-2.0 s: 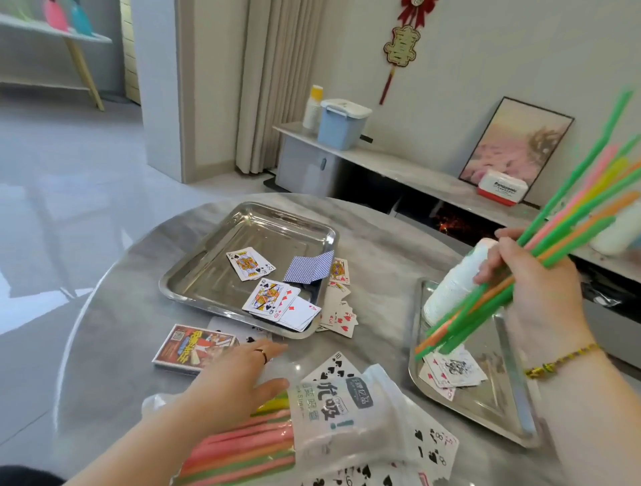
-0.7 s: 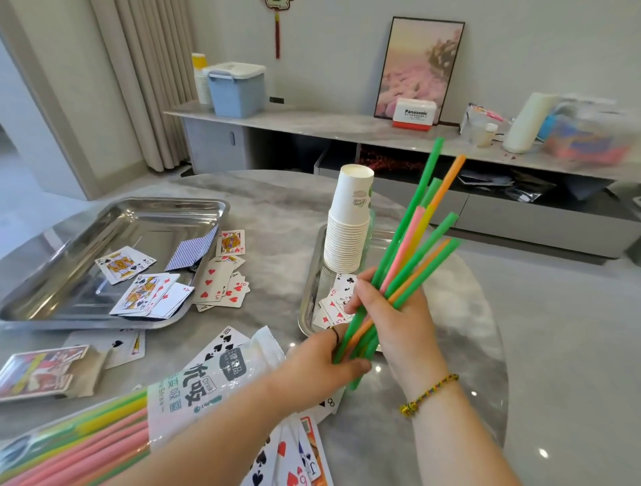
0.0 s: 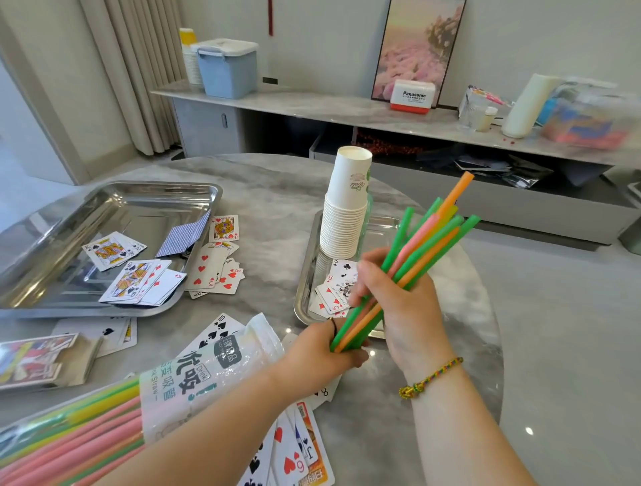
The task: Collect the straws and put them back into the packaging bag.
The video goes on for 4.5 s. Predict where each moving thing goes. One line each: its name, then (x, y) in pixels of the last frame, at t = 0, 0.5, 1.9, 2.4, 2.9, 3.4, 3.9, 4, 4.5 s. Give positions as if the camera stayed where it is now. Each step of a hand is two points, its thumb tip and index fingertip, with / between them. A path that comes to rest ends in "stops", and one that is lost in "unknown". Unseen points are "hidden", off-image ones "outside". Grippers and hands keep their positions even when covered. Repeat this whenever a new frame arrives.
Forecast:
bunch of colored straws: (401, 273) (393, 272) (442, 252) (436, 243) (404, 236) (419, 102) (368, 215) (351, 235) (326, 282)
yellow straw: (416, 224) (428, 222) (480, 214) (474, 212) (466, 210) hidden (482, 152) (474, 179) (443, 247)
plastic straw packaging bag: (135, 406) (135, 406) (129, 412) (149, 375) (97, 419) (113, 430) (107, 419) (101, 426) (151, 400)
left hand: (369, 347)/(368, 346) (364, 351)/(359, 356) (272, 379)/(269, 295) (224, 388)/(222, 259) (187, 422)/(164, 272) (218, 425)/(188, 237) (229, 421)/(181, 219) (217, 436)/(189, 229) (280, 394)/(254, 265)
right hand: (348, 266)/(359, 265) (341, 266)/(355, 281) (373, 257)/(374, 259) (399, 197)/(410, 211) (356, 175)/(365, 190) (162, 185)/(144, 210) (262, 178)/(280, 157) (371, 132)/(341, 153) (258, 277)/(266, 293)

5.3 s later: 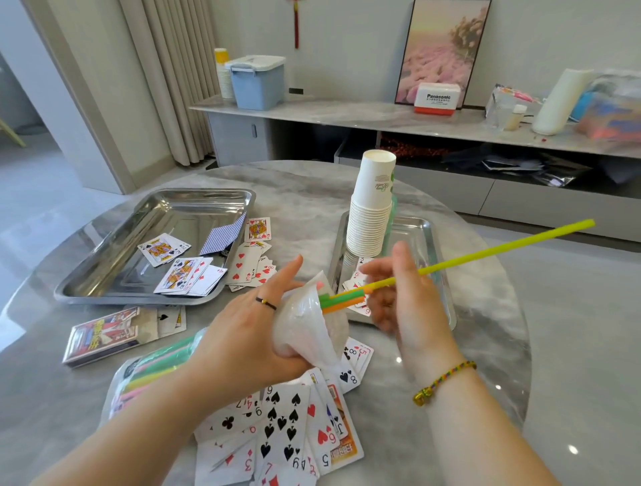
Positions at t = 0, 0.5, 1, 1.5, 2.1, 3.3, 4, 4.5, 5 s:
bunch of colored straws: (339, 300) (329, 293) (325, 289) (314, 304) (301, 292) hidden hidden hidden hidden
yellow straw: (456, 262) (495, 255) (459, 262) (464, 252) (407, 276) hidden hidden hidden hidden
plastic straw packaging bag: (225, 356) (218, 356) (220, 351) (227, 361) (226, 355) (219, 336) (229, 330) (220, 341) (219, 368)
left hand: (320, 362)/(311, 264) (321, 362)/(307, 257) (315, 369)/(308, 251) (300, 389)/(297, 260) (296, 374)/(290, 247) (301, 347)/(291, 240) (307, 346)/(301, 236) (319, 354)/(300, 242) (307, 266)/(317, 293)
right hand: (388, 238)/(358, 277) (434, 233)/(421, 276) (417, 237)/(409, 280) (393, 241)/(395, 294) (386, 255)/(393, 275) (271, 321)/(265, 292) (282, 319)/(273, 263) (293, 312)/(287, 309) (315, 296)/(312, 298)

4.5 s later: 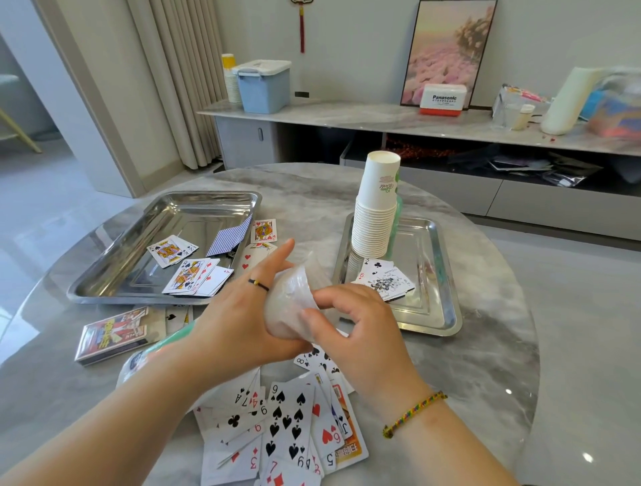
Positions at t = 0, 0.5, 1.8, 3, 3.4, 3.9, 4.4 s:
plastic straw packaging bag: (225, 339) (224, 365) (246, 437) (239, 436) (237, 421) (234, 424) (241, 418)
left hand: (322, 352)/(304, 241) (310, 265)/(321, 292) (310, 296)/(311, 310) (294, 281)/(295, 291) (286, 272)/(288, 281) (294, 291)/(291, 300) (303, 287)/(300, 292)
right hand: (296, 310)/(291, 308) (318, 294)/(315, 296) (312, 312)/(320, 330) (310, 310)/(322, 331) (318, 310)/(326, 329) (314, 311)/(319, 330) (312, 307)/(317, 324)

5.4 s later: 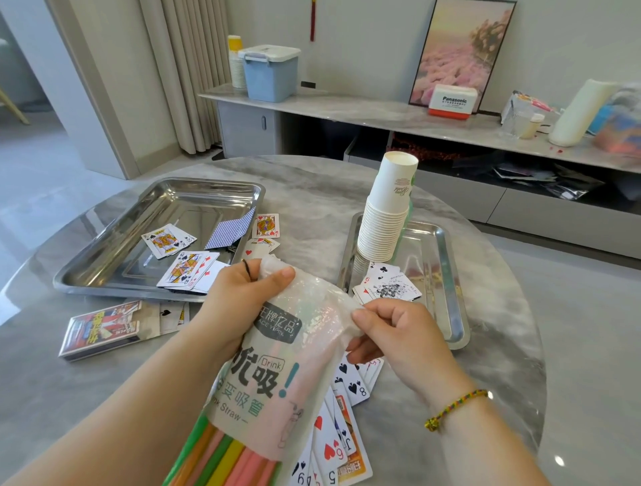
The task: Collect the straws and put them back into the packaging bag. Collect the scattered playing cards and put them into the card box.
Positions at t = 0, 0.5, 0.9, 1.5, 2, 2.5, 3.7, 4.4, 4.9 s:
plastic straw packaging bag: (250, 416) (265, 439) (268, 450) (271, 436) (298, 401) (359, 360) (434, 285) stops
small bunch of cards with joker: (387, 286) (387, 286) (387, 286) (387, 286) (387, 286) (387, 286) (384, 289) (369, 299) (355, 301)
left hand: (292, 271)/(290, 277) (324, 296)/(328, 304) (339, 312)/(341, 321) (326, 296)/(328, 308) (333, 378)/(328, 348) (364, 287)/(355, 285) (392, 302)/(370, 268) (390, 299)/(370, 282) (371, 298)/(358, 288)
right hand: (347, 311)/(345, 331) (338, 319)/(344, 334) (331, 320)/(338, 333) (337, 311)/(346, 337) (383, 294)/(380, 311) (365, 319)/(362, 290) (437, 274)/(453, 257) (438, 274)/(456, 263) (438, 274)/(455, 264)

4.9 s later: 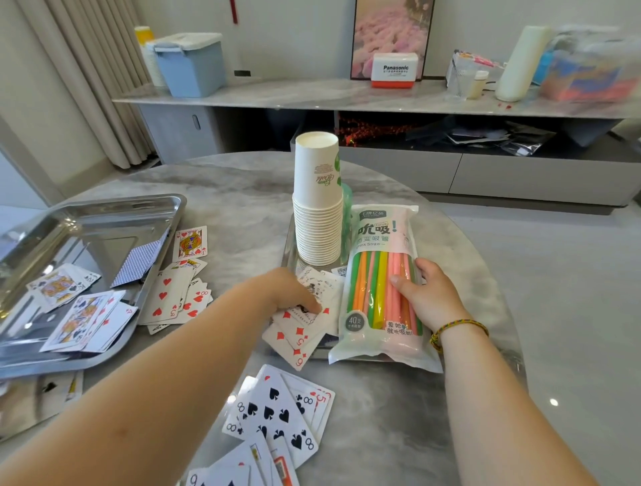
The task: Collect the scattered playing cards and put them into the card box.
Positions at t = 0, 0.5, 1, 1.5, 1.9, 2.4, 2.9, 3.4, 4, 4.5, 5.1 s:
large pile of playing cards: (255, 446) (255, 446) (255, 446) (255, 446) (255, 446) (255, 446) outside outside outside outside outside
small bunch of cards with joker: (303, 316) (182, 388) (199, 363) (199, 363) (199, 363) (199, 363) (199, 363) (199, 363) (199, 363) (204, 368) (206, 389)
two of diamonds card: hidden (325, 296) (335, 279) (331, 292) (184, 420) outside outside outside outside outside hidden
left hand: (317, 312)/(301, 302) (202, 388)/(181, 360) (343, 293)/(317, 277) (332, 298)/(314, 291) (192, 412)/(148, 424) outside/(105, 433) outside outside/(10, 455) outside/(125, 475) outside outside/(106, 432)
right hand: (390, 269)/(410, 252) (390, 272)/(410, 256) (389, 272)/(408, 257) (386, 270)/(406, 255) (408, 264)/(428, 254) (282, 438)/(289, 406) outside/(290, 448) (299, 418)/(313, 384) (207, 475)/(206, 425) (188, 387)/(188, 346) (169, 406)/(201, 363)

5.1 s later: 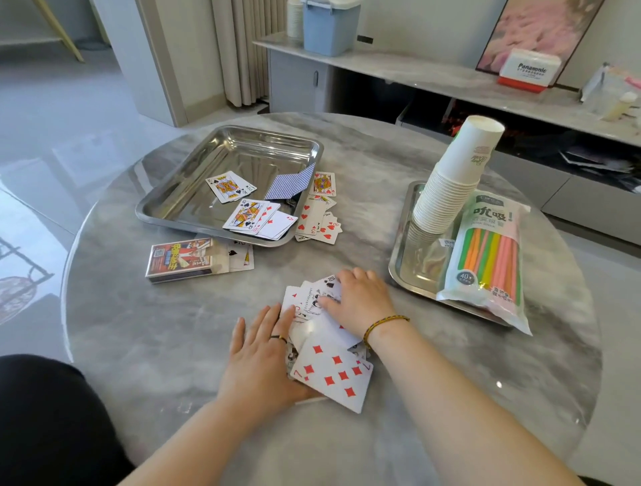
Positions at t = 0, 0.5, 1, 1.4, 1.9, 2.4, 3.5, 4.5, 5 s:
large pile of playing cards: (322, 346) (312, 344) (327, 339) (317, 325) (342, 302) (334, 319) (342, 319) (345, 322) (351, 328)
small bunch of cards with joker: (319, 297) (321, 301) (335, 299) (338, 298) hidden hidden hidden hidden hidden
left hand: (334, 376)/(288, 290) (314, 370)/(266, 297) (324, 364)/(290, 282) (309, 341)/(261, 282) (335, 314)/(335, 302) (340, 321)/(335, 303) (354, 329)/(363, 319) (325, 293)/(350, 317) (327, 296)/(343, 314)
right hand: (318, 292)/(335, 273) (331, 307)/(341, 289) (323, 327)/(330, 319) (317, 326)/(312, 316) (360, 271)/(390, 239) (373, 291)/(378, 280) (354, 283)/(352, 296) (352, 296)/(359, 297) (390, 290)/(379, 296)

